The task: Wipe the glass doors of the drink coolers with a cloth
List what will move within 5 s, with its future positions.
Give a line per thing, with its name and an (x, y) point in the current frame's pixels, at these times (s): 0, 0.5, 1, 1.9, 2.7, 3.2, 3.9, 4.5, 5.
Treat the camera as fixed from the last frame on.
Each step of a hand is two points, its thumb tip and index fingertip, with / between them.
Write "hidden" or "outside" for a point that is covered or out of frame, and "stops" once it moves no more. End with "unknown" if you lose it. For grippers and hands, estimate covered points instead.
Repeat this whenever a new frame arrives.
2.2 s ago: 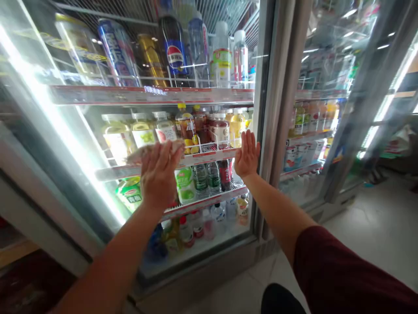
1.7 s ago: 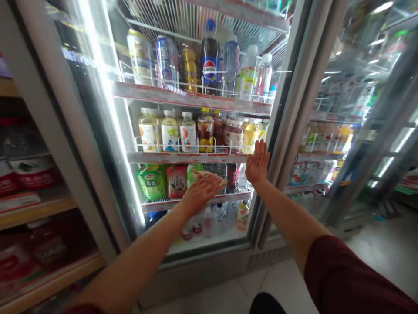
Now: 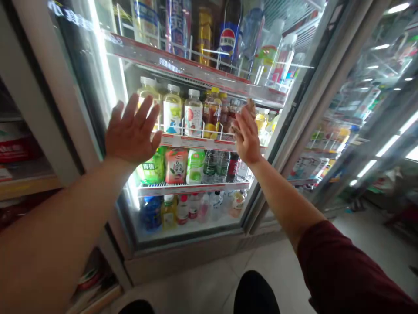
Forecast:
beige patterned cloth: (244, 116) (241, 114) (208, 128) (197, 117) (205, 131) (205, 143) (240, 121) (225, 144) (252, 139)
right hand: (235, 135)/(234, 116) (233, 126)/(234, 109) (206, 138)/(198, 125) (197, 128)/(188, 111) (203, 144)/(195, 130) (209, 150)/(199, 136) (227, 142)/(221, 125) (228, 151)/(221, 139) (246, 152)/(241, 140)

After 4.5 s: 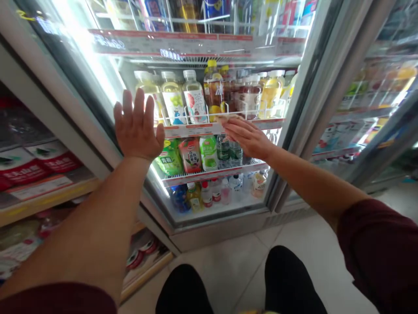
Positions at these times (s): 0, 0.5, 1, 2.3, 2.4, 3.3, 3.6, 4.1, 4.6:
beige patterned cloth: (230, 123) (262, 110) hidden (251, 100) (243, 100) (192, 120) (199, 95) (190, 114) (188, 134)
right hand: (235, 131)/(224, 118) (256, 128)/(249, 115) unknown

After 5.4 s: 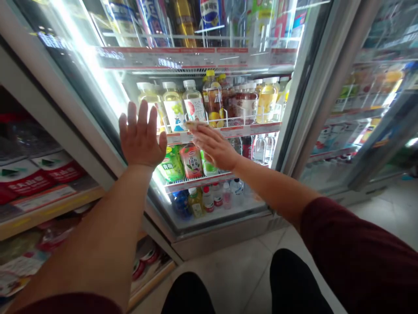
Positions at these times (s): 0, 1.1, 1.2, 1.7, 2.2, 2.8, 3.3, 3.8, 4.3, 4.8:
beige patterned cloth: (196, 129) (212, 109) (214, 106) (213, 116) (193, 133) (194, 118) (217, 134) (241, 123) (282, 98) (273, 103)
right hand: (200, 148)/(187, 138) (215, 132)/(200, 124) (217, 128)/(201, 119) (220, 124)/(206, 109) (204, 139)/(184, 130) (202, 139)/(182, 127) (223, 142)/(207, 133) (246, 132)/(234, 120) (274, 116)/(271, 98) (271, 116)/(271, 97)

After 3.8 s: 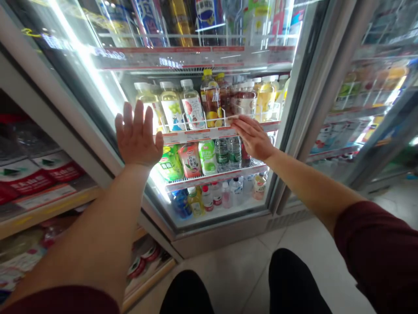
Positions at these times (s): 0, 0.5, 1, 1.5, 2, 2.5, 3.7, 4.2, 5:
beige patterned cloth: (238, 122) (279, 96) (270, 102) (238, 96) (194, 127) (181, 153) (221, 104) (224, 116) (243, 128)
right hand: (243, 131)/(230, 119) (271, 115)/(268, 96) (268, 115)/(268, 95) (234, 115)/(227, 96) (203, 141)/(185, 132) (190, 159)/(170, 155) (222, 124)/(207, 110) (229, 131)/(216, 117) (248, 135)/(237, 124)

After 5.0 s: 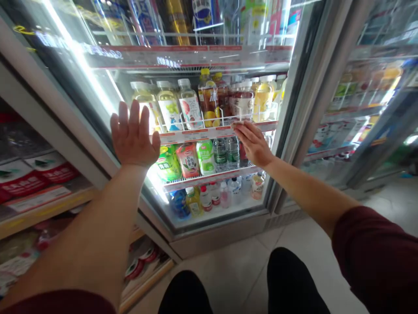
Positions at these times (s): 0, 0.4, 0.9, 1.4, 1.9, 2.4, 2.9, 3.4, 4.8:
beige patterned cloth: (241, 128) (256, 126) (267, 129) (255, 133) (224, 147) (210, 142) (191, 149) (182, 152) (190, 168)
left hand: (161, 134)/(146, 106) (159, 136)/(146, 107) (159, 135)/(146, 107) (159, 135)/(146, 107) (160, 135)/(147, 107) (161, 134)/(148, 107) (160, 134)/(148, 107) (160, 134)/(148, 107) (166, 165)/(156, 149)
right hand: (246, 136)/(235, 124) (256, 137)/(250, 123) (260, 146)/(258, 132) (252, 149)/(248, 136) (231, 155)/(218, 145) (217, 156)/(199, 145) (204, 160)/(183, 150) (193, 163)/(171, 153) (198, 173)/(183, 168)

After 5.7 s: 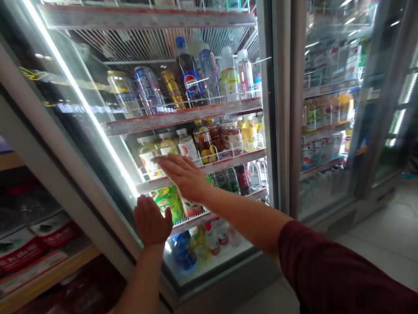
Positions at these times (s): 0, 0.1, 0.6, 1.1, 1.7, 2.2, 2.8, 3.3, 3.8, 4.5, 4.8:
beige patterned cloth: (166, 162) (160, 190) (172, 204) (175, 203) (212, 182) (230, 167) (244, 174) (185, 190) (170, 203) (174, 210) (161, 189)
left hand: (168, 208)/(149, 196) (166, 208)/(144, 198) (164, 209)/(146, 196) (165, 208)/(145, 196) (166, 208)/(145, 196) (166, 208)/(146, 196) (166, 208)/(147, 197) (170, 211)/(152, 197) (172, 211)/(164, 200) (180, 214)/(175, 214) (182, 197)/(180, 180)
right hand: (176, 175)/(160, 167) (171, 191)/(154, 187) (178, 208)/(162, 207) (186, 212)/(168, 210) (220, 188)/(205, 182) (231, 180)/(221, 168) (242, 183)/(240, 172) (189, 201)/(175, 187) (196, 200)/(180, 189) (234, 178)/(226, 167) (234, 178)/(225, 167)

